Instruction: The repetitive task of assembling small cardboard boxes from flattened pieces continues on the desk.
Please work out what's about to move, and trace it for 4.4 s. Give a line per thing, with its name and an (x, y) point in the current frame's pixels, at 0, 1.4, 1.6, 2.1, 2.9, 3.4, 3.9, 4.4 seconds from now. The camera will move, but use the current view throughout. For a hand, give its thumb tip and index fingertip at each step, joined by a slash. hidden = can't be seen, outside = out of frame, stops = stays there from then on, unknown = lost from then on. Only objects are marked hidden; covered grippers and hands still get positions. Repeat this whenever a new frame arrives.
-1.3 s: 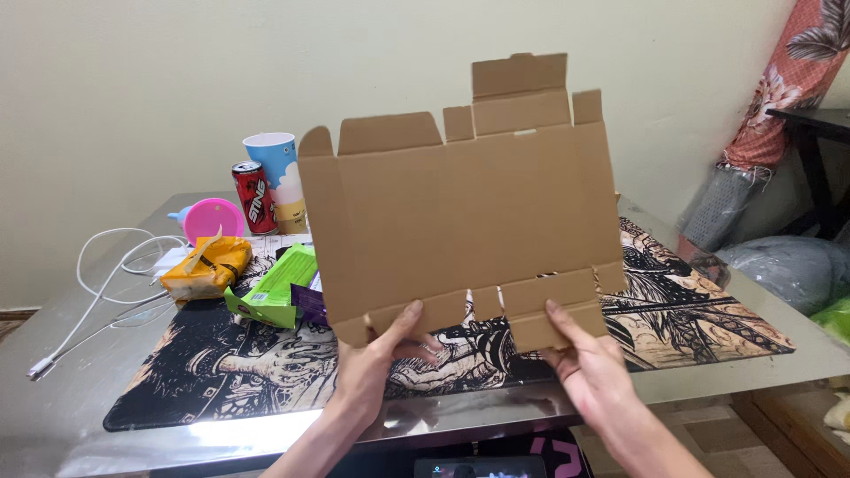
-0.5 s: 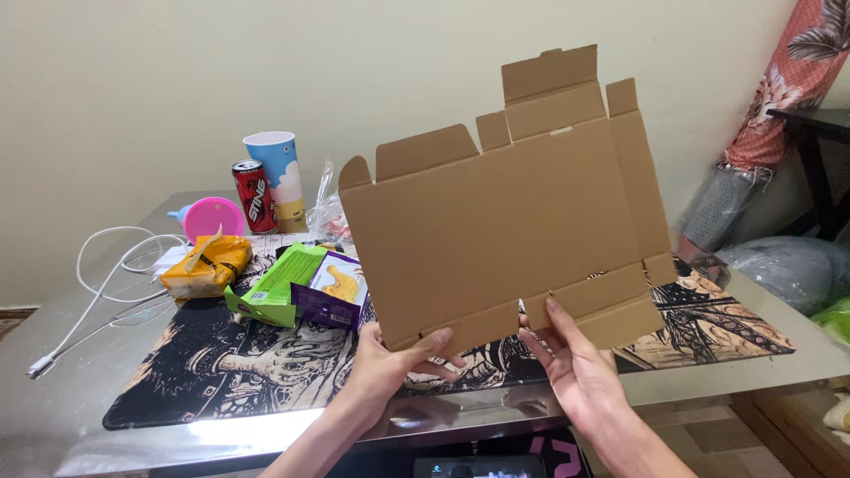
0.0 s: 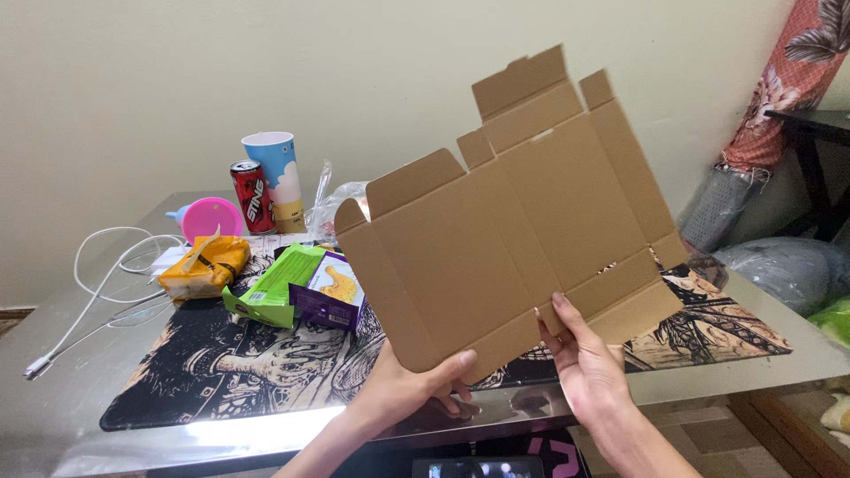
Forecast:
flat brown cardboard box blank: (505, 236) (498, 243) (498, 242) (516, 237) (495, 243) (495, 203) stops
left hand: (474, 361)/(463, 350) (478, 397)/(466, 368) (476, 396)/(468, 386) (478, 380)/(460, 367) (472, 371)/(460, 376) (458, 346)/(443, 340) (457, 342)/(450, 338) (436, 327)/(430, 327)
right hand: (556, 311)/(568, 303) (534, 325)/(535, 311) (533, 325)/(529, 314) (520, 339)/(514, 323) (528, 328)/(521, 315) (510, 345)/(504, 337) (533, 325)/(525, 315) (525, 329)/(518, 317)

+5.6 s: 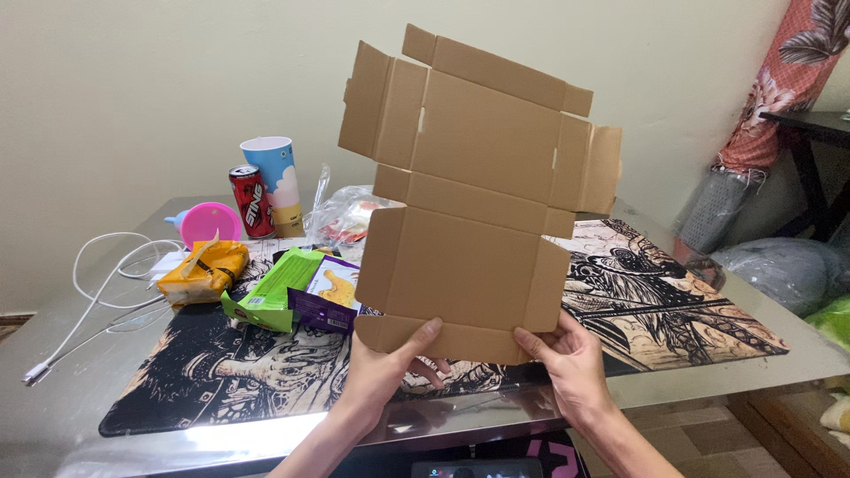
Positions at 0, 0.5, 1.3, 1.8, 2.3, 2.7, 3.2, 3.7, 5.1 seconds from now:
flat brown cardboard box blank: (478, 199) (481, 197) (467, 193) (455, 185) (463, 188) (475, 195) (480, 191) (493, 183) (477, 191)
left hand: (438, 329)/(434, 321) (431, 324)/(429, 327) (428, 320)/(422, 321) (428, 319)/(423, 314) (437, 325)/(440, 321) (423, 312)/(452, 326) (415, 310)/(458, 331) (427, 323)/(443, 343) (419, 314)/(433, 340)
right hand: (520, 341)/(527, 311) (521, 338)/(523, 317) (516, 341)/(531, 313) (515, 337)/(516, 330) (531, 325)/(527, 321) (540, 320)/(541, 307) (543, 319)/(542, 307) (549, 320)/(552, 303) (546, 321)/(546, 313)

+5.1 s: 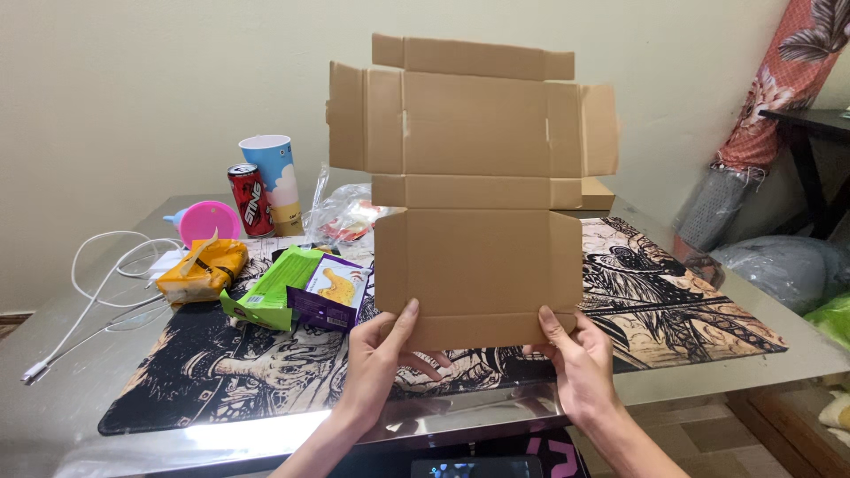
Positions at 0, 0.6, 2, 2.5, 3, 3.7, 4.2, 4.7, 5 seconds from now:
flat brown cardboard box blank: (477, 190) (453, 203) (469, 214) (476, 213) (464, 218) (438, 237) (415, 245) (398, 242) (395, 239)
left hand: (418, 313)/(433, 339) (440, 333)/(437, 326) (433, 328)/(441, 340) (436, 332)/(445, 347) (431, 329)/(430, 353) (452, 348)/(448, 329) (468, 369)/(457, 335) (469, 367)/(453, 350) (467, 364)/(445, 353)
right hand: (546, 319)/(546, 312) (535, 322)/(535, 321) (527, 327)/(535, 325) (523, 333)/(524, 335) (531, 330)/(534, 330) (528, 331)/(531, 319) (525, 329)/(519, 324) (507, 351)/(500, 346) (500, 356)/(492, 349)

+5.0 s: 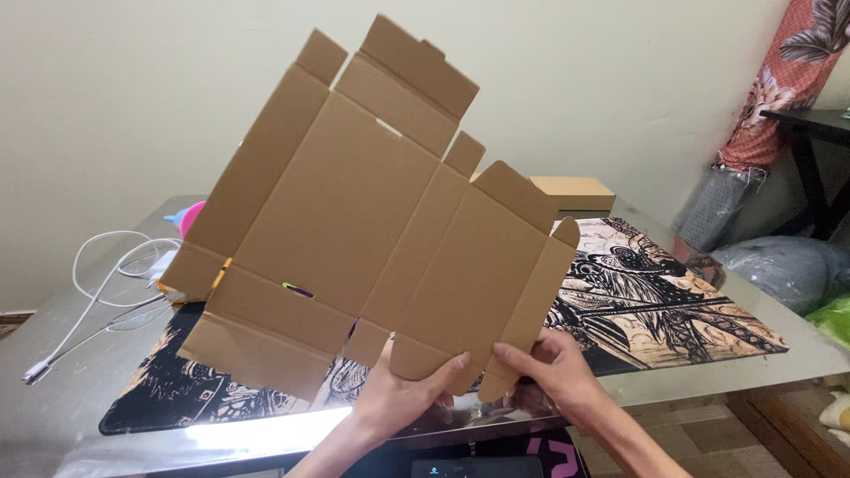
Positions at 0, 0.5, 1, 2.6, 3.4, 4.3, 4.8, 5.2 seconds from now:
flat brown cardboard box blank: (396, 239) (382, 245) (369, 248) (349, 255) (380, 251) (386, 249) (388, 250) (422, 252)
left hand: (467, 365)/(446, 353) (477, 375)/(444, 359) (469, 371)/(439, 363) (468, 367)/(448, 394) (461, 351)/(446, 397) (452, 340)/(439, 394) (446, 337)/(442, 388) (430, 376)/(414, 373)
right hand: (500, 356)/(493, 349) (496, 358)/(491, 356) (491, 364)/(488, 370) (501, 348)/(502, 368) (499, 354)/(500, 352) (514, 339)/(513, 345) (513, 340)/(515, 342) (543, 317)/(542, 303)

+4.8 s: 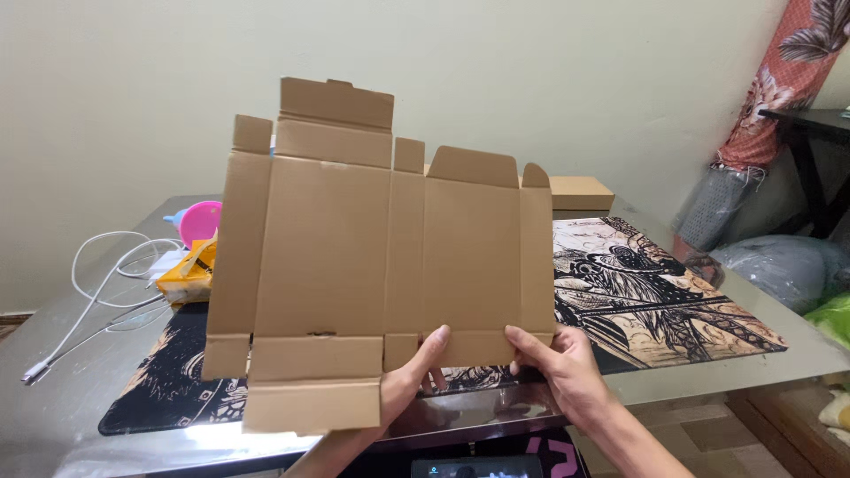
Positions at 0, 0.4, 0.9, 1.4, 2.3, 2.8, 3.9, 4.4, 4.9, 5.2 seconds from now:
flat brown cardboard box blank: (388, 250) (421, 252) (492, 228) (481, 239) (493, 246) (492, 251) (506, 248) (514, 247) (525, 242) (509, 250)
left hand: (445, 337)/(441, 388) (430, 376)/(414, 373) (418, 336)/(414, 349) (409, 310)/(393, 290) (422, 321)/(421, 301) (421, 323)/(417, 297) (433, 331)/(442, 314) (440, 333)/(436, 314) (423, 321)/(433, 317) (463, 357)/(442, 323)
right hand: (512, 339)/(515, 342) (543, 316)/(542, 302) (601, 297)/(601, 289) (595, 296)/(596, 292) (566, 311)/(585, 305) (556, 316)/(549, 317) (543, 322)/(531, 332) (539, 327)/(538, 337) (538, 324)/(543, 342) (545, 325)/(552, 319)

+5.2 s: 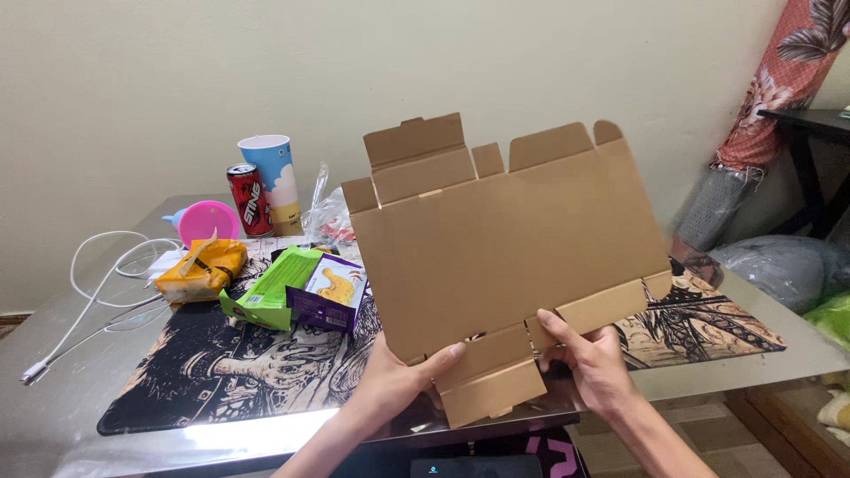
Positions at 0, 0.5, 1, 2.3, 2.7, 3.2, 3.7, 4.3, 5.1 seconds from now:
flat brown cardboard box blank: (507, 248) (512, 249) (524, 257) (521, 247) (515, 245) (480, 234) (491, 236) (493, 238) (497, 242)
left hand: (461, 356)/(441, 322) (457, 354)/(443, 322) (463, 361)/(447, 328) (465, 356)/(454, 338) (462, 353)/(452, 343) (475, 373)/(463, 354) (477, 382)/(466, 363) (476, 390)/(464, 371) (468, 368)/(461, 368)
right hand: (544, 324)/(551, 318) (536, 327)/(541, 339) (528, 337)/(526, 335) (528, 337)/(529, 326) (528, 336)/(528, 329) (518, 345)/(521, 360) (513, 354)/(507, 358) (512, 361)/(503, 356) (530, 333)/(527, 351)

